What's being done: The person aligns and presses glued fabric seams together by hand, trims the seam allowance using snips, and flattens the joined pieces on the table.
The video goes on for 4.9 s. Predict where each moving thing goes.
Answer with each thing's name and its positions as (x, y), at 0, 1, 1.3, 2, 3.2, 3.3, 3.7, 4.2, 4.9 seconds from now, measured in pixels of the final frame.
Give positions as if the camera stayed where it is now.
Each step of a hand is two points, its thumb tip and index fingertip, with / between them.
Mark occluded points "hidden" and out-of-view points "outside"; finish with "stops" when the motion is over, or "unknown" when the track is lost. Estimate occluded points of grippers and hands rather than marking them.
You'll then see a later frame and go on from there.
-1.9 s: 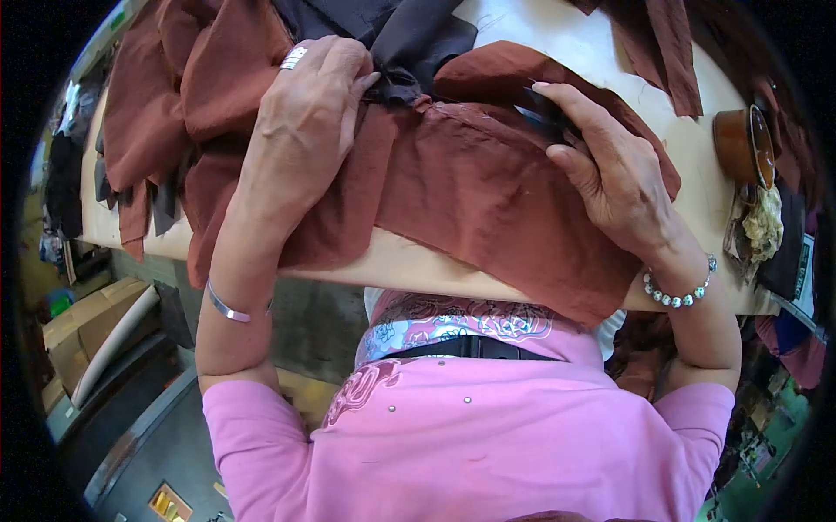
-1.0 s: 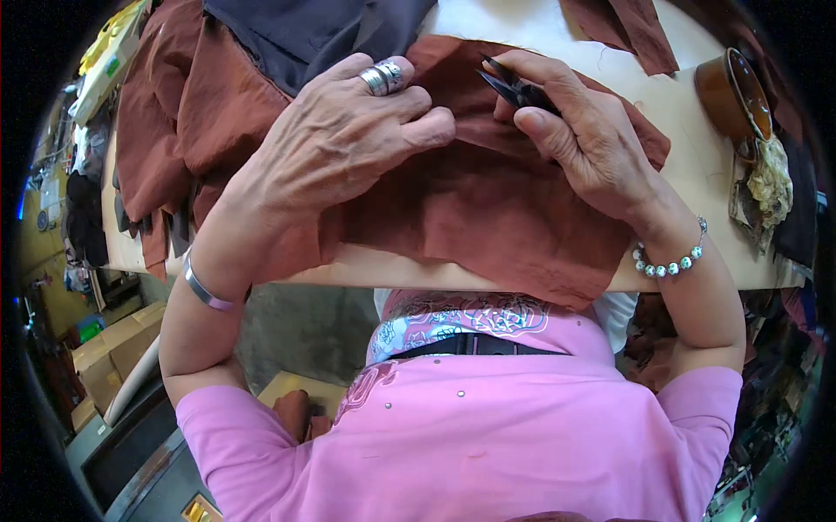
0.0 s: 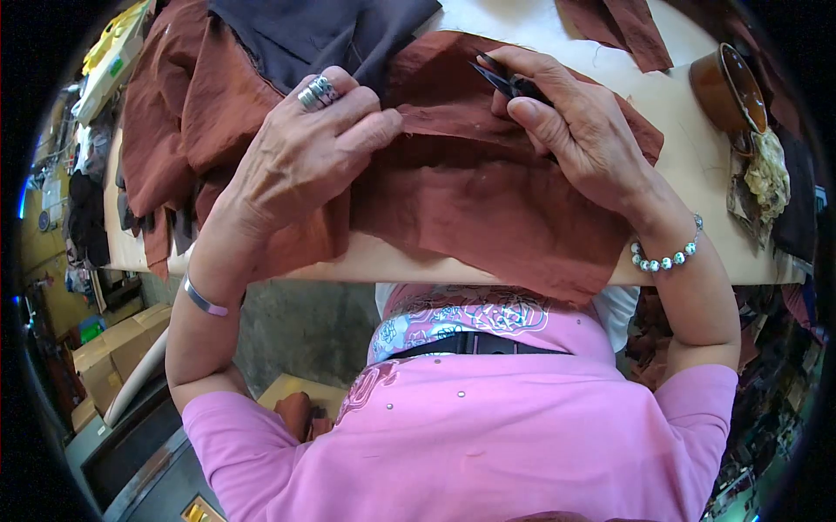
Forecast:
rust-brown garment with dark lining: (385, 144) (374, 129) (369, 111) (330, 97) (319, 151) (322, 146) (331, 132) (347, 130) (357, 72)
black thread snips: (515, 86) (604, 44) (639, 77) (676, 110) stops
left hand: (362, 141)/(389, 122) (365, 85)/(370, 60) (365, 49)/(356, 29) (245, 48)/(229, 38) (284, 142)/(248, 131) (307, 143)/(248, 126) (324, 170)/(310, 139) (308, 132)/(293, 103) (435, 145)/(454, 80)
right hand: (513, 102)/(489, 54) (613, 56)/(600, 20) (631, 75)/(618, 22) (565, 111)/(542, 44) (329, 50)/(319, 51) (314, 79)/(297, 39) outside (556, 122)/(541, 31) (542, 59)/outside

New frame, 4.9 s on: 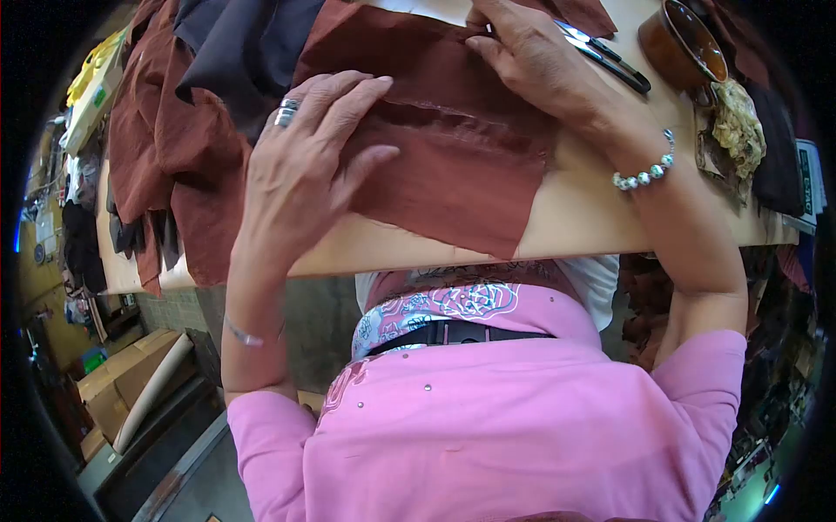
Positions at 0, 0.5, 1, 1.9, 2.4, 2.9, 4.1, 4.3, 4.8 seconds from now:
rust-brown garment with dark lining: (294, 85) (322, 104) (335, 103) (327, 106) (316, 110) (311, 110) (299, 115) stops
left hand: (371, 139)/(377, 77) (484, 164)/(519, 138) (484, 201)/(525, 166) (455, 175)/(483, 140) (472, 205)/(517, 165) (433, 172)/(455, 134) (420, 172)/(440, 139) (403, 170)/(435, 128) (401, 168)/(415, 124)
right hand: (469, 44)/outside (517, 73)/outside (517, 72)/(475, 7) (502, 68)/(462, 11) (506, 64)/(455, 2) (489, 53)/outside (465, 47)/outside (466, 48)/outside (436, 39)/outside

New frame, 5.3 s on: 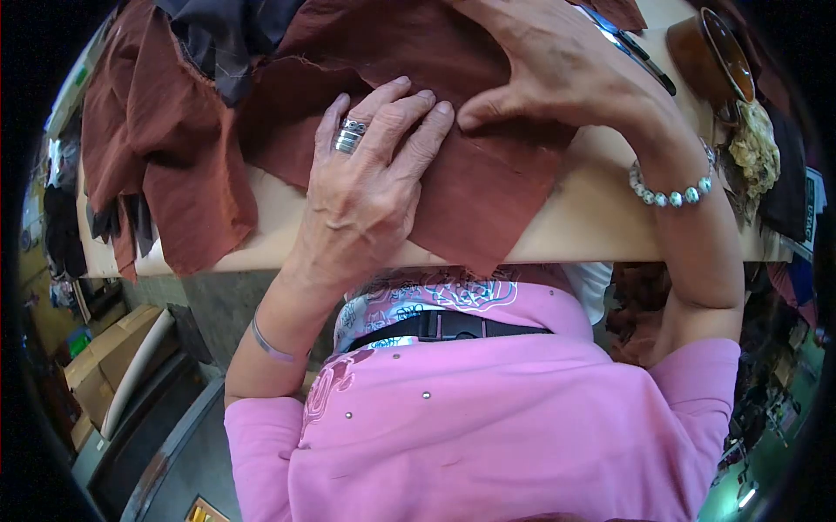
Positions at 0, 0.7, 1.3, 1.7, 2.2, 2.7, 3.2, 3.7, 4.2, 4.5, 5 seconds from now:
rust-brown garment with dark lining: (290, 84) (266, 86) (265, 85) (258, 90) (262, 87) (269, 84) (272, 85) (267, 81) (256, 103) (265, 98) (258, 84)
left hand: (401, 163)/(445, 107) (369, 125)/(373, 84) (350, 127)/(371, 76) (340, 127)/(350, 78) (331, 118)/(345, 77) (320, 129)/(324, 105) (318, 132)/(327, 71) (306, 125)/(326, 72) (271, 81)/(283, 26) (236, 63)/(236, 35) (224, 59)/(229, 40)
right hand: (463, 109)/outside (422, 5)/outside outside outside (404, 93)/outside outside outside outside (359, 64)/(324, 44) (355, 89)/(330, 83) (381, 83)/(321, 74)

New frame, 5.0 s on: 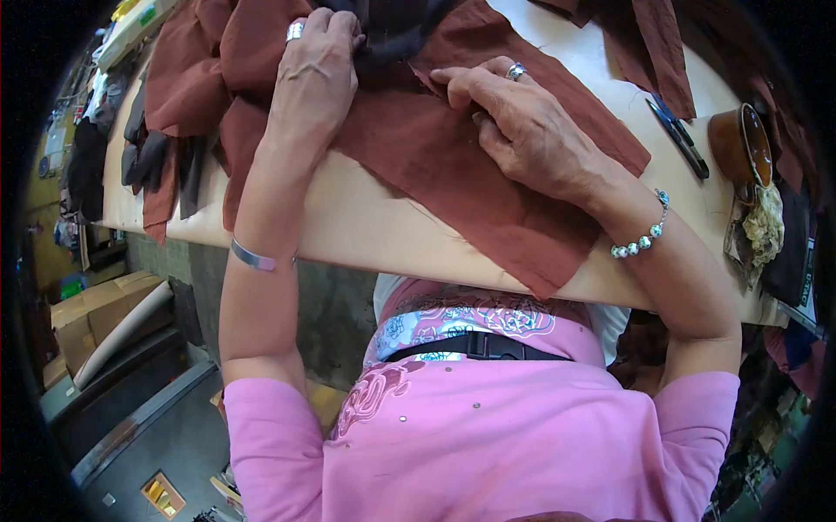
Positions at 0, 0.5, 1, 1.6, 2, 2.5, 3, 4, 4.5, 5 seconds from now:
rust-brown garment with dark lining: (379, 85) (376, 81) (377, 79) (380, 85) (388, 90) (399, 88) (381, 64) (389, 70) (377, 91) (384, 130)
left hand: (343, 47)/(353, 31) (344, 43)/(352, 31) (346, 38)/(352, 32) (347, 47)/(358, 26) (396, 55)/(362, 21) (399, 62)/(361, 21) (399, 133)/(411, 91) (433, 168)/(426, 176) (433, 249)/(427, 203) (412, 347)/(411, 313)
right hand: (493, 123)/(449, 99) (470, 121)/(444, 107) (472, 120)/(434, 105) (435, 115)/(409, 94) (473, 146)/(448, 120) (608, 259)/(593, 224) (694, 110)/(690, 8) outside outside outside

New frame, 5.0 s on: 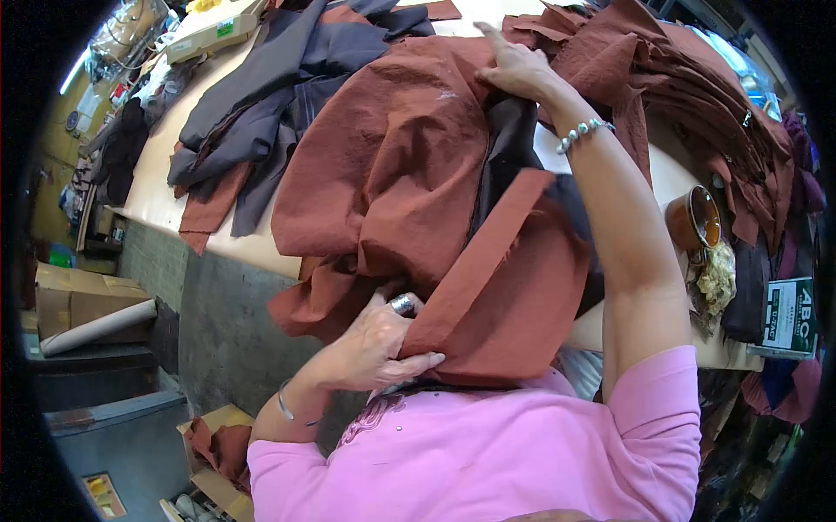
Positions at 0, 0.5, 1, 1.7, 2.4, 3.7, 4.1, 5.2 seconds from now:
rust-brown garment with dark lining: (438, 209) (419, 112) (414, 146) (487, 157) (452, 158) (451, 140) (451, 145) (440, 154)
left hand: (438, 365)/(439, 340) (213, 87)/(236, 66) (492, 239)/(524, 228) (341, 32)/(339, 21) (465, 249)/(471, 222) (496, 125)/(510, 116) (435, 129)/(433, 110) (427, 180)/(427, 144)
right hand: (496, 57)/(479, 24) (600, 138)/(601, 87) (574, 241)/(560, 178) (678, 149)/(675, 52) (585, 169)/(564, 100) (549, 126)/(536, 80) (560, 155)/(552, 99) (547, 100)/(521, 57)

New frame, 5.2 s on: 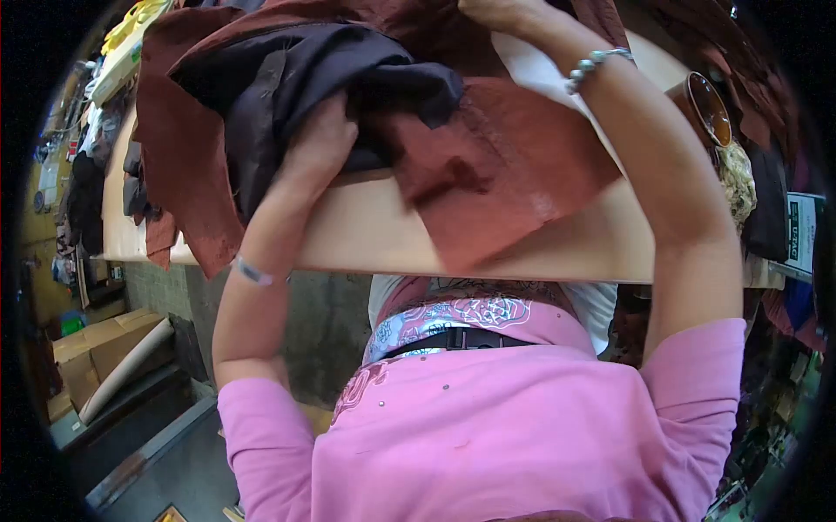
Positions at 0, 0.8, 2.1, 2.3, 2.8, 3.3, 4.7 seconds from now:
rust-brown garment with dark lining: (359, 85) (373, 118) (397, 127) (414, 124) (425, 123) (435, 104) (463, 104)
left hand: (349, 117)/(343, 79) (421, 200)/(434, 164) (352, 125)/(353, 107) (381, 124)/(387, 108) (406, 168)/(400, 143) (469, 175)/(493, 163) (544, 167)/(552, 146)
right hand: outside (445, 35)/outside (549, 122)/(529, 54) (572, 132)/(553, 59) (569, 126)/(558, 62) (581, 122)/(576, 47) (602, 124)/(595, 78)

